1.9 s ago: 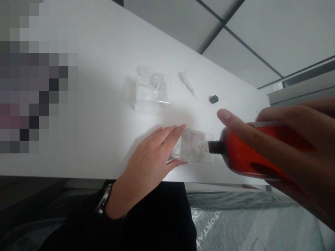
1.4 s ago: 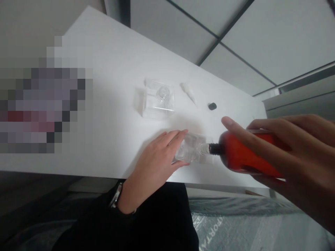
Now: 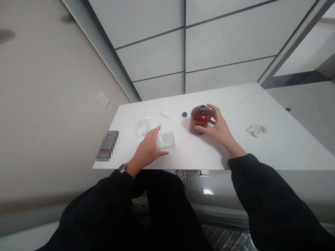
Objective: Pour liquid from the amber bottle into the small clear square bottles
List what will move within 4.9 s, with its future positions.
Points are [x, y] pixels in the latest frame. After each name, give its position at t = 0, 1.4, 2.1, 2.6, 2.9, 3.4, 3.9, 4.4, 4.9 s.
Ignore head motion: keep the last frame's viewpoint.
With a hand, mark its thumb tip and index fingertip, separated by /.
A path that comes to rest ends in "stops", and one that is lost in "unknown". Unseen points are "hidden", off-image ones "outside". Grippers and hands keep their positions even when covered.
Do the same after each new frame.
amber bottle: [200, 120] [200, 121] [199, 121] [193, 126] [189, 127] [184, 125] stops
small clear square bottle: [143, 128] [144, 129] [155, 137] [155, 133] [155, 131] [156, 132] [154, 131] stops
black bottle cap: [184, 114] [184, 114] [184, 114] [184, 114] [184, 114] [184, 114] [184, 114] [184, 114] [193, 113]
left hand: [166, 152]/[162, 128] [149, 132]/[149, 125] [163, 145]/[161, 129] [160, 140]/[162, 127] [162, 141]/[162, 124] [164, 139]/[162, 125] [168, 140]/[167, 122] [163, 125]/[165, 117] [142, 118]/[143, 115]
right hand: [195, 127]/[204, 105] [196, 128]/[203, 110] [196, 128]/[202, 113] [190, 137]/[194, 118] [188, 140]/[188, 123] [191, 139]/[193, 114] [190, 112]/[189, 110] [189, 117]/[184, 113] [192, 116]/[193, 116]

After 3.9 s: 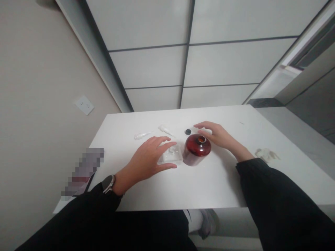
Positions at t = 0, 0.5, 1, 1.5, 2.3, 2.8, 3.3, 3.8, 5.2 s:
black bottle cap: [188, 132] [188, 132] [200, 133] [213, 124] [201, 138] stops
white pump dispenser top: [141, 135] [141, 135] [141, 135] [141, 135] [141, 135] [139, 136] [135, 139] [134, 148] [153, 149]
white pump dispenser top: [165, 130] [165, 130] [165, 130] [165, 130] [165, 130] [165, 130] [165, 130] [165, 130] [156, 129]
left hand: [175, 166]/[173, 143] [171, 149]/[173, 138] [141, 136]/[141, 132] [168, 165]/[164, 142] [169, 164]/[164, 140] [139, 137]/[136, 127] [136, 140]/[136, 134] [134, 153]/[138, 147] [154, 132]/[152, 129]
right hand: [198, 131]/[194, 129] [194, 135]/[187, 130] [199, 135]/[200, 136] [207, 129]/[206, 119] [194, 143]/[188, 139] [195, 147]/[200, 136] [195, 146]/[198, 134] [194, 145]/[191, 138] [193, 145]/[191, 135]

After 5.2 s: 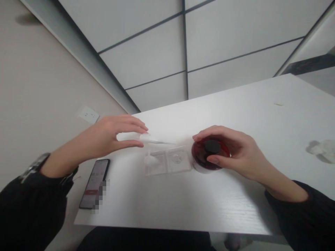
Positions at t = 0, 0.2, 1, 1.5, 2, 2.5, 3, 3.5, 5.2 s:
white pump dispenser top: [150, 139] [151, 152] [168, 155] [176, 156] stops
crumpled white tissue: [322, 150] [322, 150] [322, 150] [322, 150] [322, 150] [303, 152] [288, 154] [187, 190] [255, 188]
left hand: [146, 144]/[147, 137] [148, 162]/[149, 149] [178, 167]/[182, 143] [163, 181]/[144, 141] [165, 177]/[150, 142] [165, 173]/[149, 140] [134, 169]/[136, 134] [127, 153]/[127, 134] [135, 150]/[135, 140]
right hand: [199, 158]/[197, 142] [199, 158]/[196, 141] [199, 159]/[196, 141] [207, 162]/[195, 143] [280, 155]/[216, 111] [284, 157]/[279, 128] [291, 171]/[275, 152] [184, 217]/[179, 191] [239, 218]/[239, 181]

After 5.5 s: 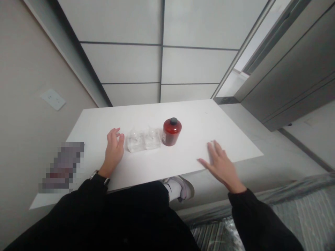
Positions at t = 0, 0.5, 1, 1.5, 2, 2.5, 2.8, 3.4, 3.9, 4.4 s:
crumpled white tissue: [213, 144] [164, 163] [162, 139] [161, 122] [141, 123] [185, 119] [159, 117] [189, 156] [149, 162] [217, 145]
left hand: [122, 134]/[120, 130] [120, 135]/[121, 132] [120, 137]/[123, 134] [120, 135]/[125, 135] [122, 136]/[124, 136] [123, 136]/[125, 135] [121, 135]/[124, 135] [123, 135]/[126, 134] [123, 134]/[120, 130] [119, 137]/[117, 125]
right hand: [198, 158]/[206, 142] [160, 182]/[158, 163] [184, 132]/[176, 129] [164, 123]/[162, 123] [145, 127]/[145, 127] [185, 120]/[189, 123] [163, 120]/[163, 120] [191, 158]/[189, 160] [149, 169]/[151, 162] [209, 142]/[214, 137]

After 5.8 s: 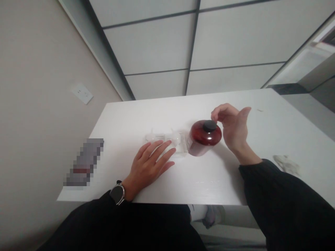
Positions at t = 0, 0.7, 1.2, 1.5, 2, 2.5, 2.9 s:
amber bottle: [204, 137] [204, 137] [204, 137] [204, 137] [203, 133] [199, 129] [200, 131]
left hand: [173, 159]/[174, 149] [172, 172]/[177, 172] [177, 176]/[180, 167] [180, 179]/[182, 166] [177, 176]/[181, 163] [175, 171]/[180, 159] [154, 143]/[145, 128]
right hand: [254, 106]/[212, 119] [249, 113]/[209, 121] [248, 111]/[210, 122] [246, 131]/[203, 119] [222, 135]/[194, 120] [218, 129]/[194, 108] [198, 146]/[194, 107]

